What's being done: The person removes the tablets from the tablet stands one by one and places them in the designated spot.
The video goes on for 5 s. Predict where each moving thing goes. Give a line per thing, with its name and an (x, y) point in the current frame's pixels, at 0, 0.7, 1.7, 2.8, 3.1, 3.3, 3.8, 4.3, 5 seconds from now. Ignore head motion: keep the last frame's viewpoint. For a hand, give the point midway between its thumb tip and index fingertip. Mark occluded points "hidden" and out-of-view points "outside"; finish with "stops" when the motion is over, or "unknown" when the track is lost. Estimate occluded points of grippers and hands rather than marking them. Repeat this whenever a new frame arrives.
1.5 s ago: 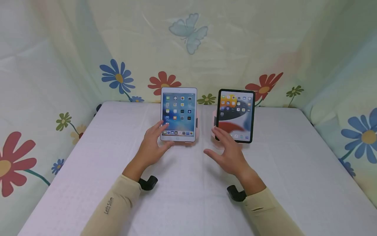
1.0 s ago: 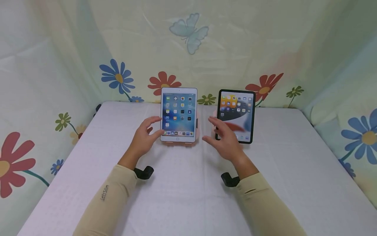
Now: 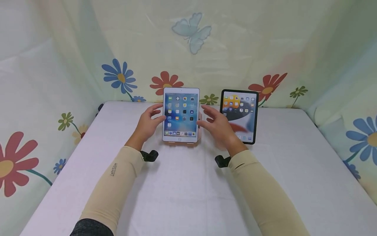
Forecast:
white tablet: (181, 115) (181, 115) (181, 115) (181, 113) (181, 111) (180, 111) (178, 114) (176, 117) (165, 125)
left hand: (172, 110) (176, 107) (177, 107) (176, 105) (176, 103) (175, 104) (172, 106) (170, 109) (158, 116)
right hand: (207, 113) (203, 110) (200, 107) (201, 105) (201, 104) (201, 104) (200, 106) (199, 108) (189, 115)

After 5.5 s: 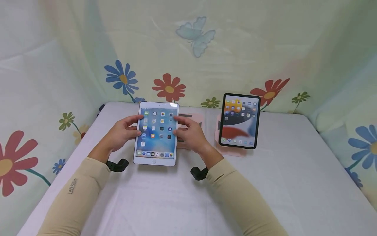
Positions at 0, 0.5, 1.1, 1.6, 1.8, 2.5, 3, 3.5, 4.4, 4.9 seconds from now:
white tablet: (157, 133) (151, 139) (145, 144) (142, 149) (141, 149) stops
left hand: (150, 124) (144, 130) (139, 135) (136, 139) stops
right hand: (182, 124) (176, 129) (170, 134) (167, 140) (166, 141) (166, 143) (165, 141) (164, 142) stops

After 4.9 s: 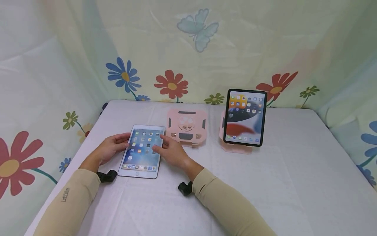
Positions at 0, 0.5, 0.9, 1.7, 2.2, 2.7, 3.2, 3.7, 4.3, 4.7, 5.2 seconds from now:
left hand: (138, 139) (139, 140) (139, 140) (139, 140) (138, 140) (139, 140) (139, 131) (157, 126) (182, 125) (197, 120) (213, 112)

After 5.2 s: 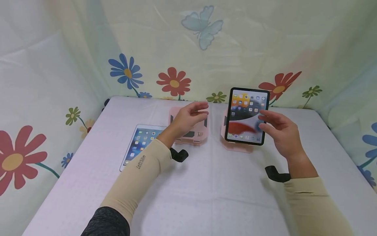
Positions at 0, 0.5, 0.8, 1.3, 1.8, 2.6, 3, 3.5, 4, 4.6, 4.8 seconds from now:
black tablet: (247, 116) (247, 116) (247, 116) (247, 116) (248, 116) (247, 116) (249, 115) (249, 114) (251, 117) (259, 123) (263, 126)
left hand: (216, 110) (233, 109) (238, 110) (242, 110) (243, 109) (242, 109) (242, 110) (242, 108) (242, 110) (249, 116) (253, 119)
right hand: (268, 117) (281, 114) (282, 113) (277, 112) (274, 110) (271, 107) (272, 106) (274, 106) (278, 110) (286, 115) (290, 118)

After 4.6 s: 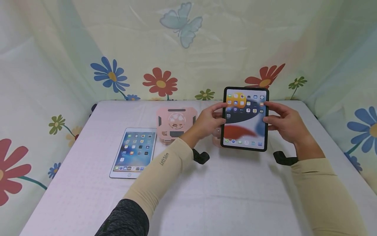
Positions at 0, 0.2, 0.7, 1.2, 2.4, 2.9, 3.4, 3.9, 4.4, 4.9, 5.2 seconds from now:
black tablet: (245, 119) (249, 121) (261, 129) (270, 137) (278, 151) (278, 156) (280, 159) (279, 160) stops
left hand: (236, 112) (240, 114) (251, 122) (260, 129) (266, 143) (266, 147) (267, 151) (267, 153) stops
right hand: (272, 109) (276, 111) (287, 120) (298, 129) (305, 143) (305, 147) (306, 149) (305, 151) (305, 153) (303, 152) (302, 151)

